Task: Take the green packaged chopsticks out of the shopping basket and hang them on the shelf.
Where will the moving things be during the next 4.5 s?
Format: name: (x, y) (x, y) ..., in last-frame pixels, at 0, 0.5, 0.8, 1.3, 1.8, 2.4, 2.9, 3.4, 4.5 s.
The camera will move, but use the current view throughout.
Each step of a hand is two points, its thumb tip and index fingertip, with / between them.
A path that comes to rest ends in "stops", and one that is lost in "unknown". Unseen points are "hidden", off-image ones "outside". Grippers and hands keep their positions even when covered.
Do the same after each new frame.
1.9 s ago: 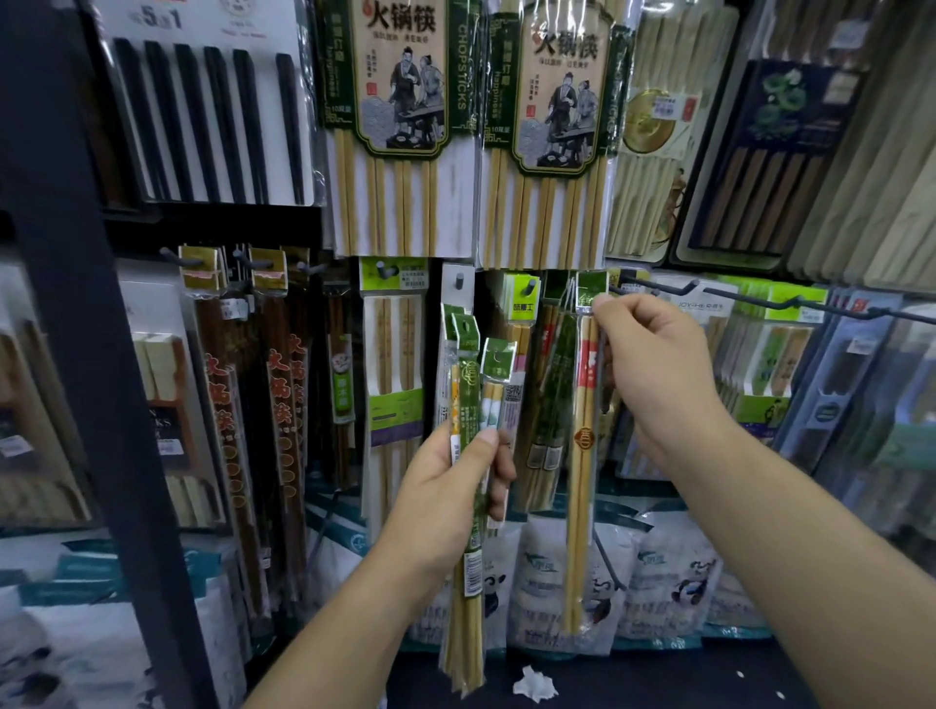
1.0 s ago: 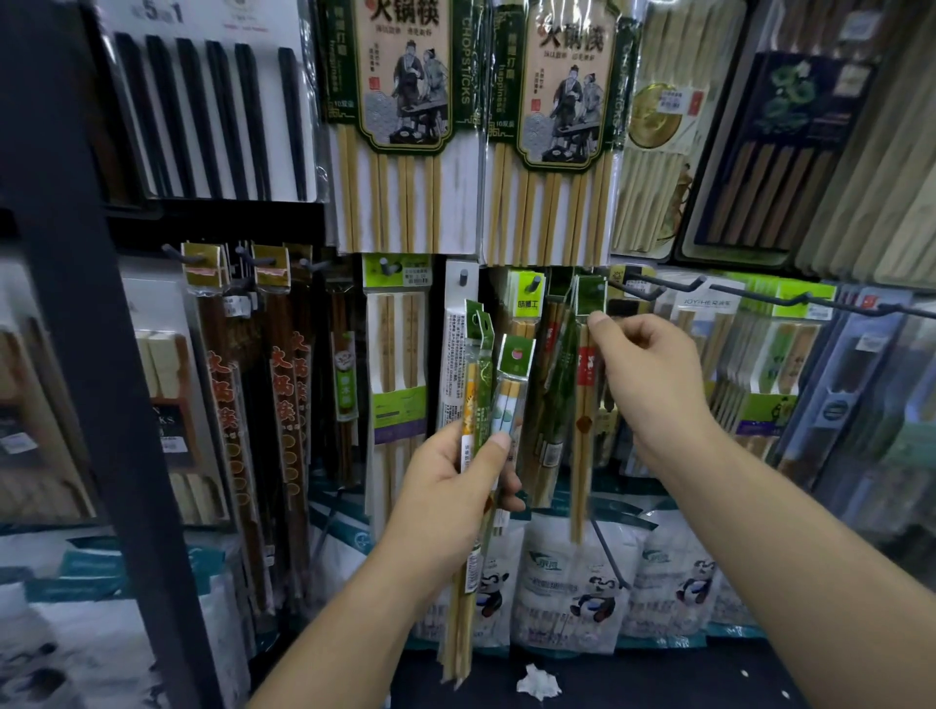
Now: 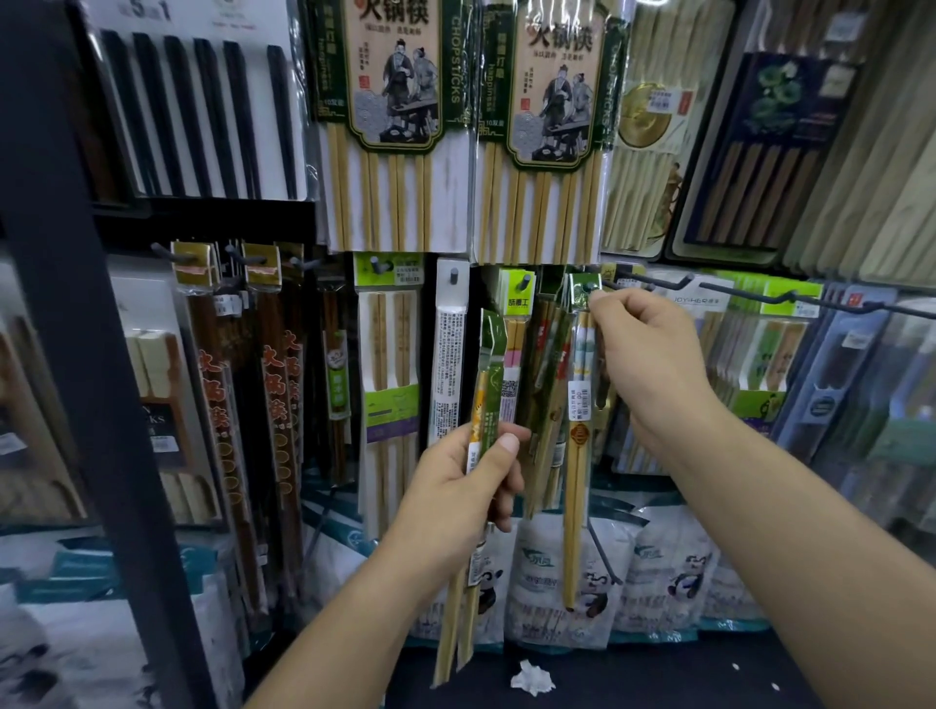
green chopstick pack with light blue label: (578, 439) (558, 408) (551, 410) (551, 410) (551, 410) (551, 410) hidden hidden hidden
green chopstick pack with red label: hidden hidden (494, 449) (544, 441) (567, 428) (579, 427) (559, 398) hidden hidden
green chopstick pack with yellow label: (471, 494) (478, 485) (472, 485) (485, 477) (491, 465) (490, 462) (497, 456) (544, 443) (540, 395)
left hand: (505, 439)/(528, 438) (492, 430)/(499, 440) (506, 432)/(509, 425) (509, 431)/(522, 426) (507, 433)/(524, 424) (507, 434)/(524, 426) (501, 421)/(531, 426) (568, 416)/(568, 410) (585, 322)/(542, 302)
right hand: (597, 296)/(598, 335) (568, 323)/(573, 357) (534, 339)/(522, 360) (586, 299)/(564, 343) (601, 285)/(590, 328) (603, 286)/(617, 334) (595, 309)/(597, 338) (599, 300)/(581, 329) (588, 355)/(579, 316)

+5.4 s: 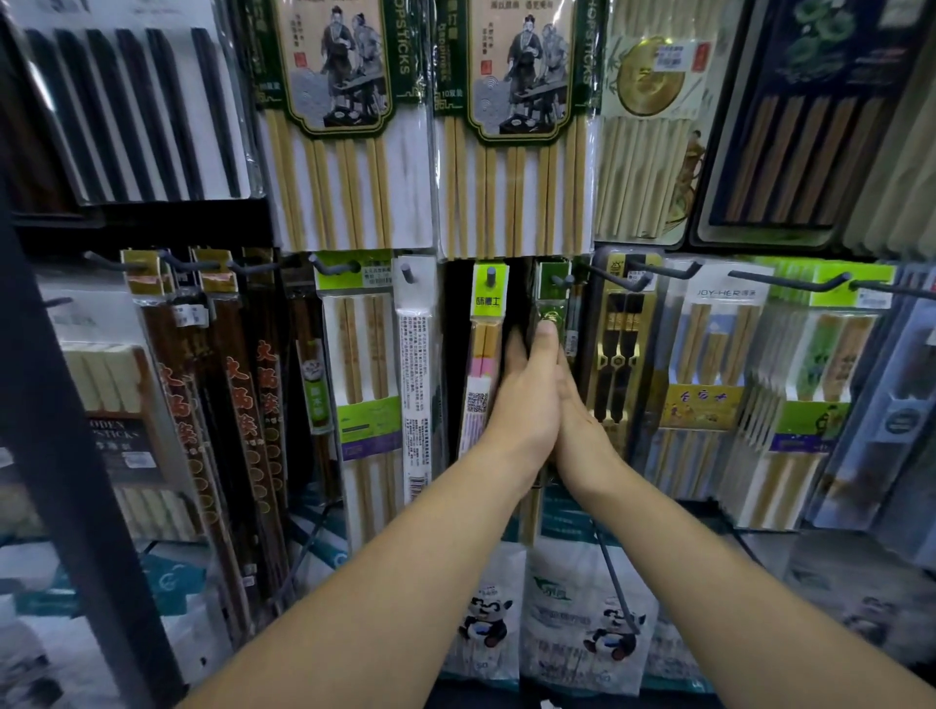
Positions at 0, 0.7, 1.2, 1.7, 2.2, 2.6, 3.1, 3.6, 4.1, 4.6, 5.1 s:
green chopstick pack with yellow label: (544, 380) (558, 409) stops
left hand: (546, 320)/(522, 316) (552, 421)/(517, 397) outside outside outside outside outside outside outside outside outside

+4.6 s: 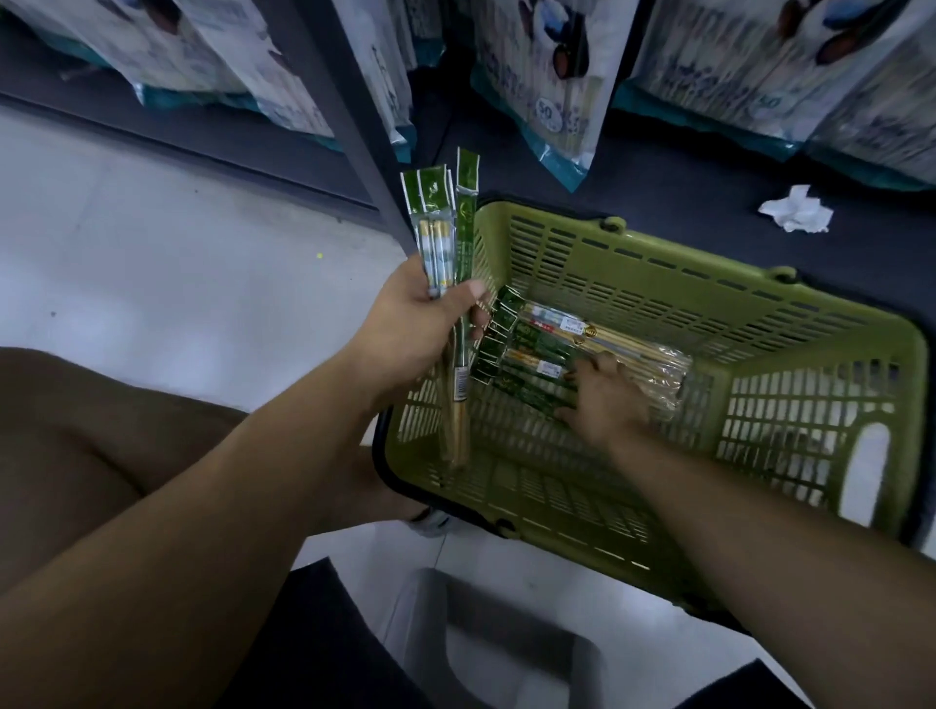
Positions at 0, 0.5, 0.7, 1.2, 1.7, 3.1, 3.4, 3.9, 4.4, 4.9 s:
bunch of green chopstick packs: (452, 314) (458, 312) (460, 313) (458, 325) (477, 315) (451, 311) (462, 317) (711, 241) hidden hidden
left hand: (473, 285)/(472, 287) (471, 284)/(478, 275) (472, 285)/(481, 275) (478, 292)/(483, 285) (533, 273)/(498, 265) (484, 268)/(477, 279) (502, 270)/(498, 281) (901, 123)/(808, 73) unknown
right hand: (558, 415)/(576, 361) (576, 418)/(568, 370) (578, 413)/(566, 380) (563, 394)/(572, 393) (487, 324)/(487, 335) (578, 401)/(568, 380) (555, 358)/(565, 356) (741, 227)/(741, 128) unknown

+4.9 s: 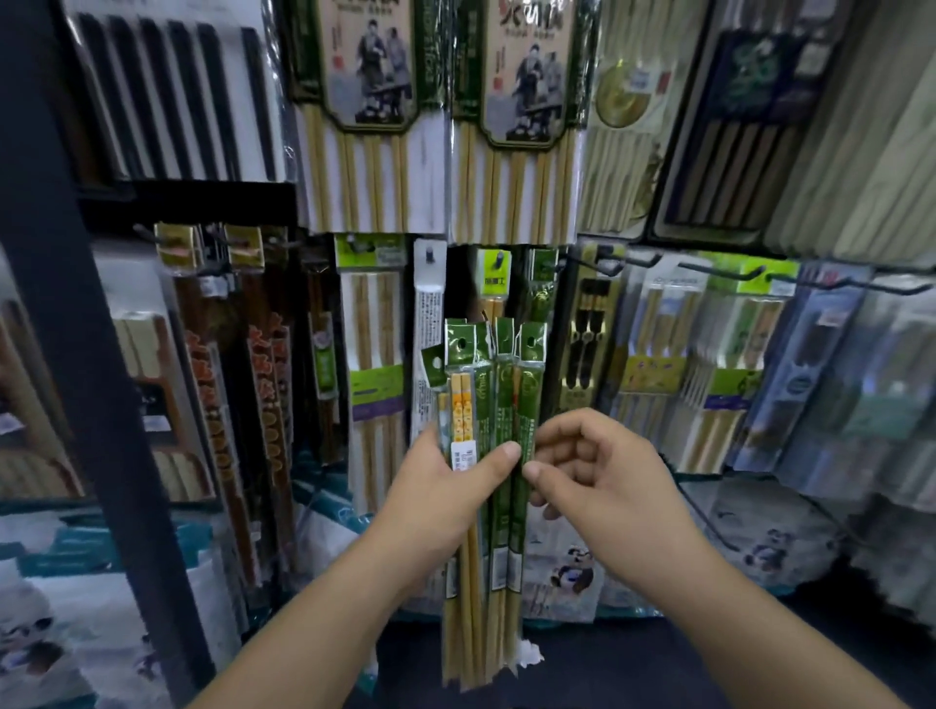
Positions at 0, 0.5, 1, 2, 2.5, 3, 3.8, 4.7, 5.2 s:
bunch of green chopstick packs: (483, 497) (477, 468) (459, 460) (454, 458) (457, 464) (456, 462) (457, 461) (457, 466) (450, 462)
green chopstick pack with barcode: (519, 490) (521, 464) (550, 412) (525, 372) (525, 372) (525, 372) (525, 372) hidden hidden
green chopstick pack with red label: hidden hidden (489, 449) (491, 448) (543, 410) (551, 412) (550, 393) (535, 372) hidden
green chopstick pack with red label: hidden hidden hidden hidden hidden hidden hidden (506, 458) (541, 402)
left hand: (514, 439)/(490, 417) (520, 428)/(498, 396) (499, 405)/(477, 386) (494, 407)/(484, 381) (496, 414)/(487, 395) (495, 412)/(483, 398) (491, 410)/(480, 399) (497, 408)/(485, 375) (486, 406)/(471, 378)
right hand: (524, 467)/(531, 449) (543, 359)/(546, 354) (574, 275)/(557, 308) (540, 299)/(540, 324) (566, 271)/(546, 306) (569, 273)/(566, 321) (558, 273)/(552, 317) (520, 323)/(506, 340) (563, 271)/(550, 294)

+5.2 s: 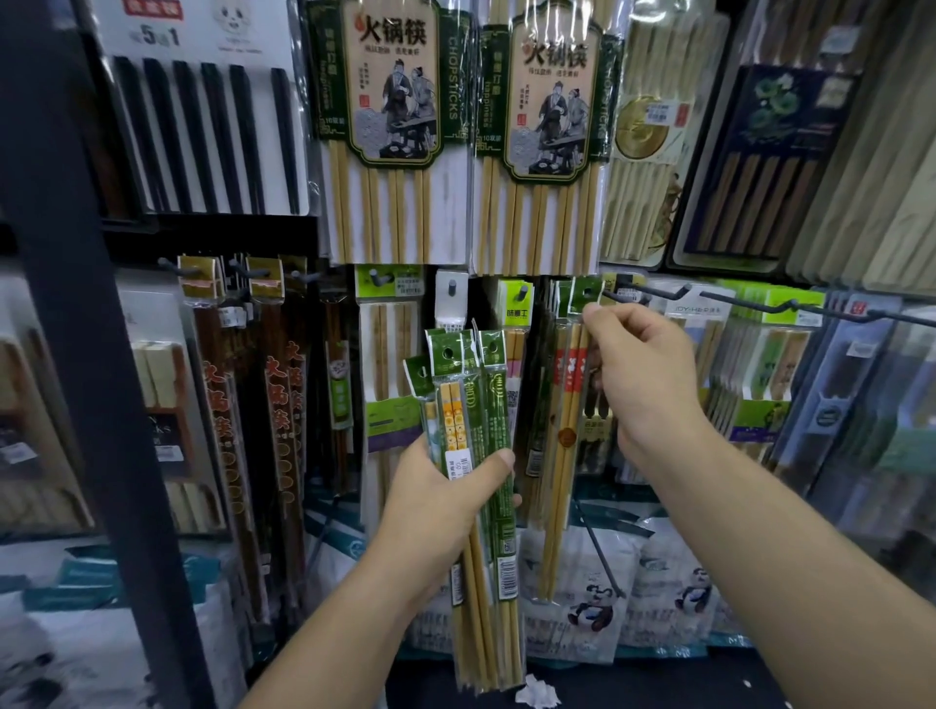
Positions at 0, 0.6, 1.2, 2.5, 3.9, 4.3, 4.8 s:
bunch of green chopstick packs: (474, 504) (478, 505) (482, 509) (480, 508) (476, 508) (498, 512) (538, 518)
green chopstick pack with red label: (566, 439) (553, 407) (562, 411) hidden hidden hidden hidden
green chopstick pack with barcode: (502, 500) (509, 502) (525, 503) (559, 420) hidden hidden hidden
green chopstick pack with barcode: hidden hidden hidden (518, 490) (565, 417) (576, 394) (576, 394)
green chopstick pack with barcode: hidden hidden hidden hidden hidden (535, 513) (577, 517)
left hand: (510, 443)/(497, 417) (518, 446)/(498, 430) (534, 467)/(514, 429) (529, 459)/(513, 418) (525, 464)/(505, 439) (546, 471)/(542, 439) (595, 473)/(582, 434)
right hand: (587, 304)/(575, 328) (587, 318)/(582, 350) (539, 365)/(529, 385) (524, 380)/(517, 387) (592, 319)/(595, 360) (551, 379)/(543, 397) (570, 387)/(571, 405)

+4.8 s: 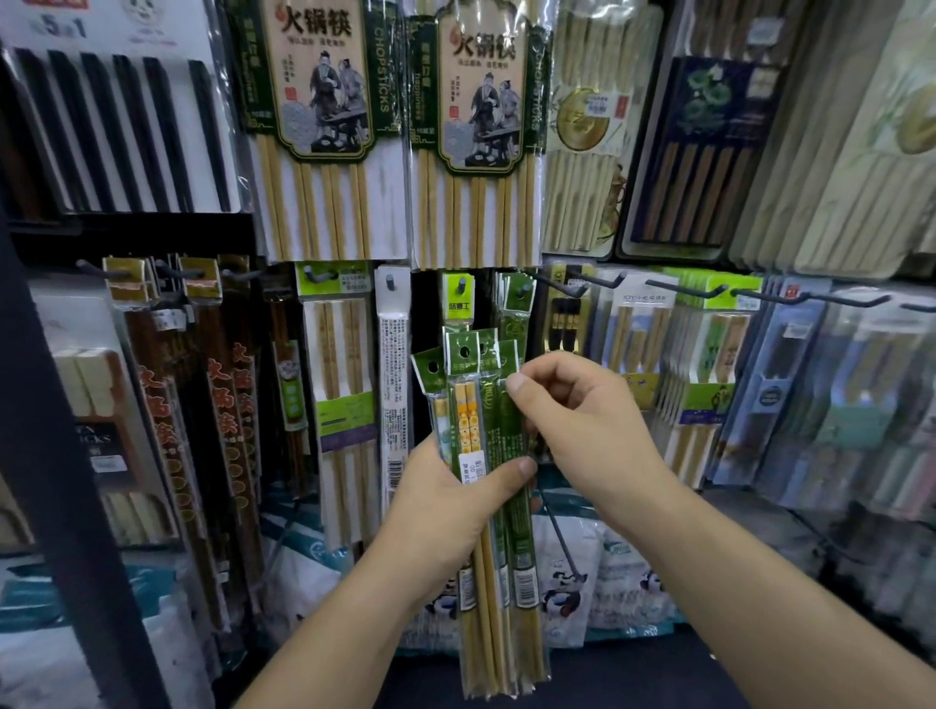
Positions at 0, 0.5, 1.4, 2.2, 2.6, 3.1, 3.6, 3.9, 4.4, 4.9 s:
bunch of green chopstick packs: (480, 507) (476, 504) (475, 498) (462, 497) (464, 498) (469, 499) (468, 497) (465, 497) (466, 499) (457, 495)
green chopstick pack with barcode: (518, 504) (578, 433) (550, 392) (550, 392) hidden hidden hidden hidden hidden hidden
green pack of brown chopsticks: hidden hidden (504, 494) (580, 435) (559, 414) (550, 403) (550, 403) (550, 403) hidden hidden
green chopstick pack with light blue label: hidden hidden hidden hidden (489, 496) (501, 488) (573, 431) (566, 434) (553, 412) (553, 412)
green chopstick pack with barcode: hidden hidden hidden hidden hidden hidden hidden hidden (492, 481) (536, 431)
left hand: (534, 460)/(522, 423) (509, 450)/(509, 417) (510, 435)/(515, 416) (491, 435)/(496, 418) (489, 434)/(483, 415) (502, 431)/(504, 405) (500, 443)/(505, 422) (499, 442)/(504, 424) (505, 445)/(494, 422) (483, 429)/(489, 426)
right hand: (508, 377)/(508, 394) (593, 293)/(585, 311) (520, 372)/(512, 393) (593, 293)/(574, 320) (583, 301)/(574, 337) (524, 367)/(513, 384) (592, 297)/(577, 323) (588, 304)/(576, 328) (558, 327)/(551, 360) (577, 307)/(561, 336)

